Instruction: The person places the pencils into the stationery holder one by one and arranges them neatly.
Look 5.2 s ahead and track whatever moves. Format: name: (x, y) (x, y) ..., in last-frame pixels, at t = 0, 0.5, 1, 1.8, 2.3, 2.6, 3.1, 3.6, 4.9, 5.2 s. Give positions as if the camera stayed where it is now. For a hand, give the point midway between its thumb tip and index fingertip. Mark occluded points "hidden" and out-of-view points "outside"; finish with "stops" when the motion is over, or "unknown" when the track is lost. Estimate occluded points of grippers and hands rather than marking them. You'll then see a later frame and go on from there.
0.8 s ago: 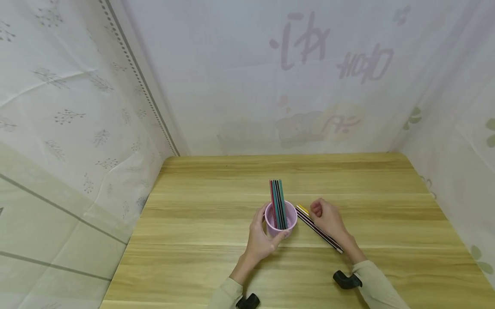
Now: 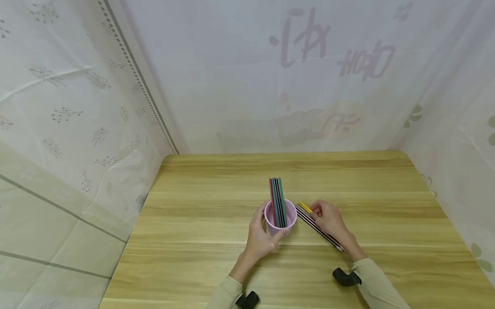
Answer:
yellow pencil: (322, 223) (319, 214) (311, 199) (289, 186) (276, 199) (271, 202) stops
right hand: (308, 214) (304, 205) (299, 191) (281, 177) (269, 189) (265, 196) (270, 195) (285, 187) (302, 205) (303, 210)

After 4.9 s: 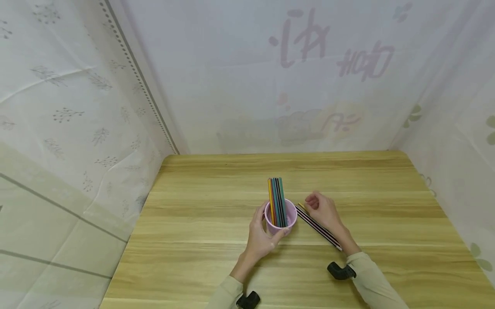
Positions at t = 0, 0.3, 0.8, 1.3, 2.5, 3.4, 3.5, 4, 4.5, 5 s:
yellow and black striped pencil: (320, 225) (320, 225) (321, 219) (313, 198) (291, 180) (285, 200) stops
right hand: (303, 205) (303, 209) (303, 205) (300, 185) (288, 162) (283, 185) (285, 185) (298, 191) (302, 208) (304, 213)

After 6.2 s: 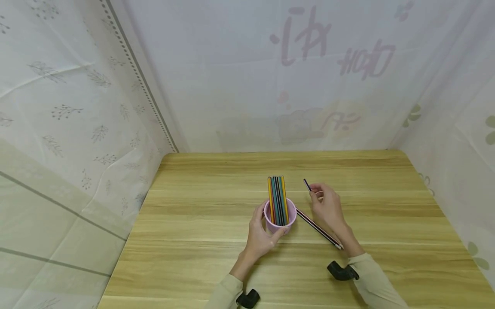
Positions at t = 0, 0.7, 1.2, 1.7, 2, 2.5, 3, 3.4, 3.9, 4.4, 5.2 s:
dark blue striped pencil: (318, 203) (308, 191) (295, 185) (283, 192) (278, 199) stops
right hand: (307, 192) (302, 176) (291, 172) (279, 177) (273, 187) (274, 190) (287, 185) (296, 188) (301, 198) (302, 210) (302, 211)

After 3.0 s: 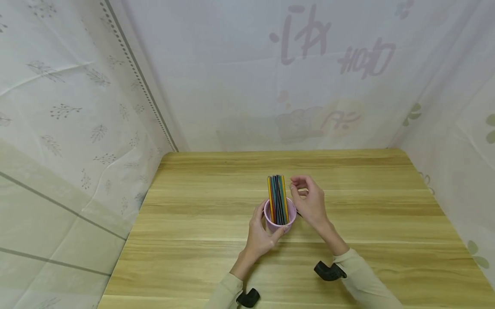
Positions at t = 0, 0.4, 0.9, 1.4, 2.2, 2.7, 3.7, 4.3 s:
red striped pencil: (320, 228) (320, 228) (320, 228) (320, 228) (318, 222) (317, 204) (304, 180) (290, 179)
right hand: (287, 184) (296, 187) (301, 197) (302, 209) (302, 210) (303, 193) (293, 169) (288, 168)

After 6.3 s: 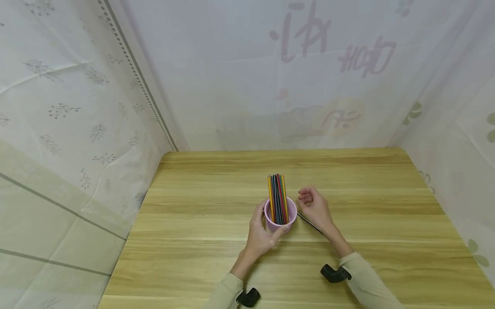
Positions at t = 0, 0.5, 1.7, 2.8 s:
black striped pencil: (319, 230) (319, 230) (315, 212) (292, 177)
right hand: (295, 199) (298, 212) (302, 201) (288, 166)

